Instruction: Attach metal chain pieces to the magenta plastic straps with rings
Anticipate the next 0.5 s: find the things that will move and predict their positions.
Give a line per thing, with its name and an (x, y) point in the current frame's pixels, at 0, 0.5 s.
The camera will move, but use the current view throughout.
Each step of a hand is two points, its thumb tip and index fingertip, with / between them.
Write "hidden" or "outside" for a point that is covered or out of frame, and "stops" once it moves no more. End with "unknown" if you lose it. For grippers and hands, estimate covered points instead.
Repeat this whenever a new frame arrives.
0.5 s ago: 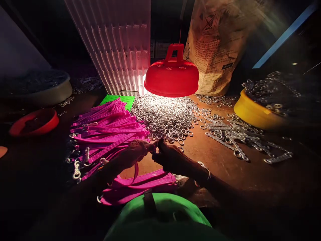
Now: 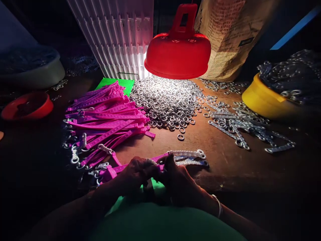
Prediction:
left hand: (159, 167)/(157, 179) (161, 164)/(157, 171)

